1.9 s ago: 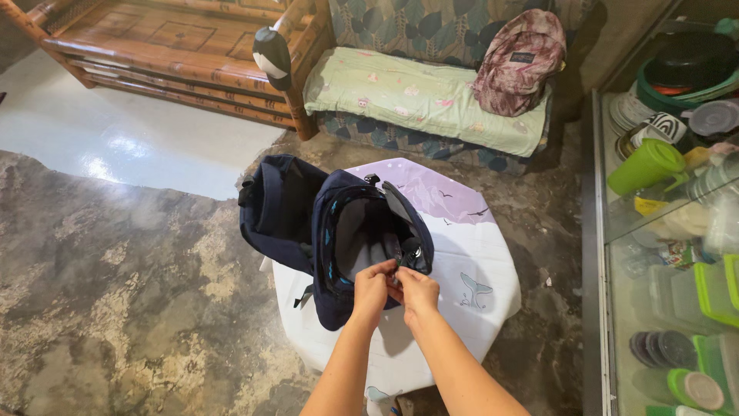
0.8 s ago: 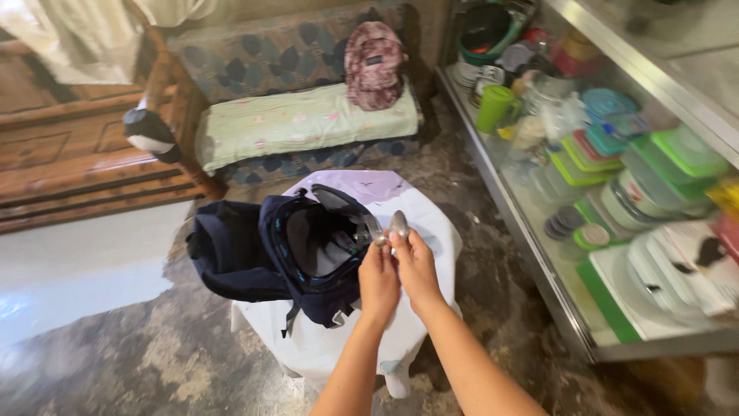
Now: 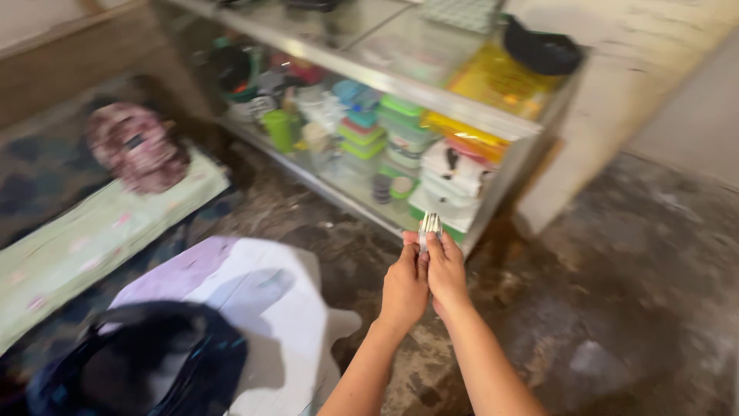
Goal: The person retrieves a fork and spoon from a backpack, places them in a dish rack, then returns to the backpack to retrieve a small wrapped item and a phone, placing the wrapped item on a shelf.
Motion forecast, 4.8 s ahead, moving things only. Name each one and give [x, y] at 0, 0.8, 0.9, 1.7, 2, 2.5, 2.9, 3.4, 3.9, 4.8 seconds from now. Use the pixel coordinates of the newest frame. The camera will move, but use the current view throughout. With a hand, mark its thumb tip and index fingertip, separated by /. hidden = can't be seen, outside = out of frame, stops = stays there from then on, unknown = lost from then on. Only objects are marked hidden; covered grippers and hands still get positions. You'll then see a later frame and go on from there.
metal fork and spoon: [428, 237] outside outside outside outside outside outside outside outside outside
left hand: [426, 252]/[424, 251] [733, 216]/outside outside outside outside outside outside outside outside outside
right hand: [433, 234]/[421, 226] [738, 207]/[714, 198] outside outside outside outside outside outside outside outside

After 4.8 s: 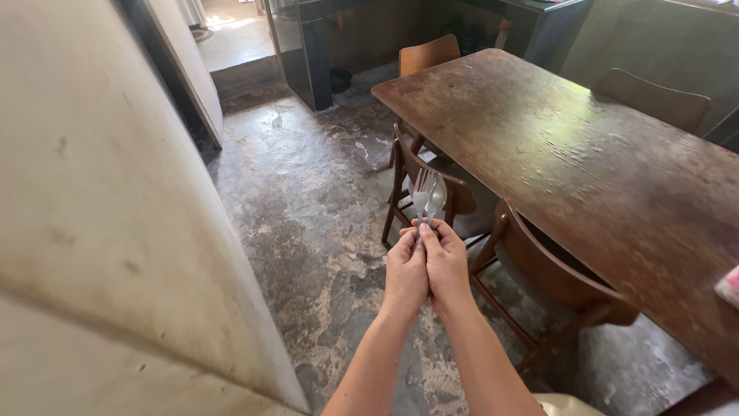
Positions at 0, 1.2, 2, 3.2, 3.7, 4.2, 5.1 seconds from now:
metal fork and spoon: [424, 216] [363, 94] [358, 48] [336, 15] outside outside outside
left hand: [423, 234]/[436, 229] [362, 105]/[371, 102] [358, 54]/[365, 53] [331, 22]/[338, 24] [362, 5]/[367, 7] outside outside
right hand: [425, 224]/[414, 225] [365, 101]/[359, 103] [359, 52]/[354, 56] [335, 17]/[331, 19] outside outside outside

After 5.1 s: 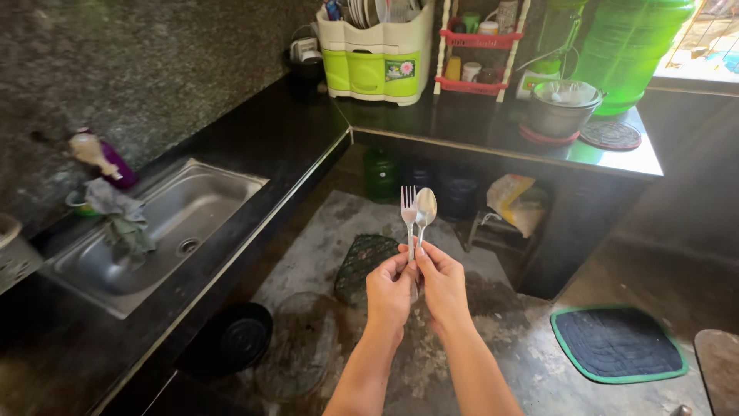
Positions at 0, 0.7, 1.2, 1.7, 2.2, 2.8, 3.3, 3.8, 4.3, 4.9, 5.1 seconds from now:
metal fork and spoon: [416, 233] [422, 136] [421, 104] [403, 61] [405, 45] [413, 19] [409, 26] [411, 30] [410, 26] [409, 20] [408, 18]
left hand: [415, 260]/[420, 254] [424, 155]/[428, 154] [423, 121]/[427, 120] [401, 76]/[405, 76] [404, 56]/[406, 57] [411, 29]/[411, 29] [410, 39]/[408, 39] [411, 40]/[407, 40] [409, 20]/[410, 29] [410, 22]/[409, 13] [414, 26]/[412, 13]
right hand: [419, 249]/[407, 239] [425, 147]/[416, 145] [423, 112]/[416, 111] [403, 69]/[398, 67] [405, 51]/[405, 47] [412, 25]/[411, 26] [413, 13]/[407, 20] [411, 16]/[410, 26] [406, 15]/[410, 19] [404, 20]/[410, 11] [408, 21]/[415, 10]

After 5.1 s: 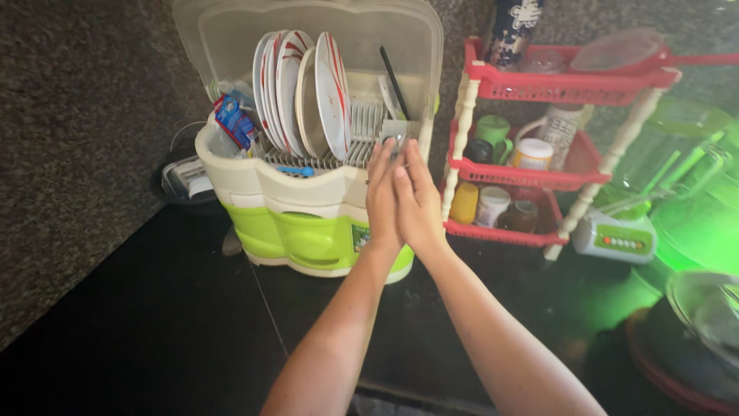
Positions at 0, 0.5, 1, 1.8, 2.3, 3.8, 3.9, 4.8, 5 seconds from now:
left hand: [411, 174]/[405, 146] [462, 276]/[467, 241] outside/[691, 390] unknown
right hand: [400, 171]/[411, 141] [476, 288]/[506, 252] outside unknown

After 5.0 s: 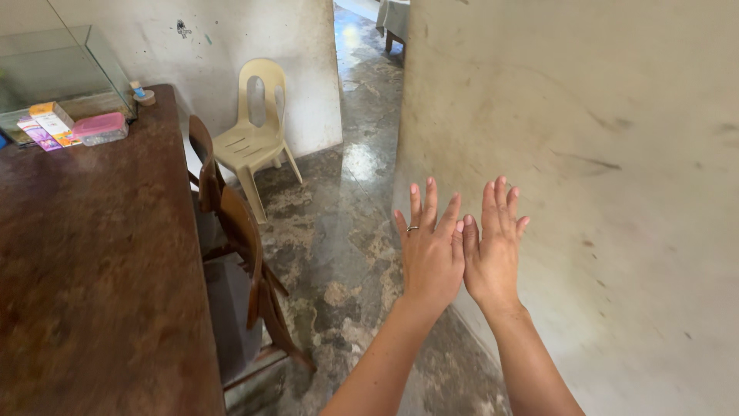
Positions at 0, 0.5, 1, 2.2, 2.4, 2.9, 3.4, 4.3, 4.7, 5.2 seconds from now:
left hand: [460, 224]/[456, 196] [380, 126]/[376, 108] [355, 85]/[348, 69] [350, 27]/[349, 21] [346, 21]/[346, 15] [358, 16]/[359, 10] outside outside outside outside
right hand: [468, 222]/[492, 184] [390, 131]/[405, 102] [363, 88]/[370, 67] [355, 30]/[362, 16] [350, 24]/[358, 12] [362, 19]/[370, 6] [384, 2]/outside outside outside outside

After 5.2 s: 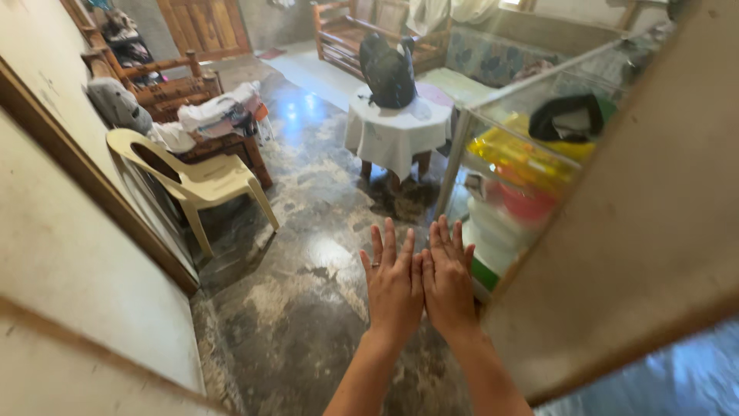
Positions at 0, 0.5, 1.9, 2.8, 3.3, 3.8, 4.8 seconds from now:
left hand: [418, 257]/[409, 231] [412, 182]/[406, 167] [383, 74]/[380, 67] [390, 54]/[389, 48] [378, 42]/[378, 38] [380, 43]/[381, 39] [401, 80]/[404, 84]
right hand: [426, 255]/[435, 223] [418, 182]/[424, 158] [388, 75]/[394, 62] [404, 56]/[410, 45] [396, 47]/[404, 38] [404, 50]/[412, 45] [404, 85]/[408, 90]

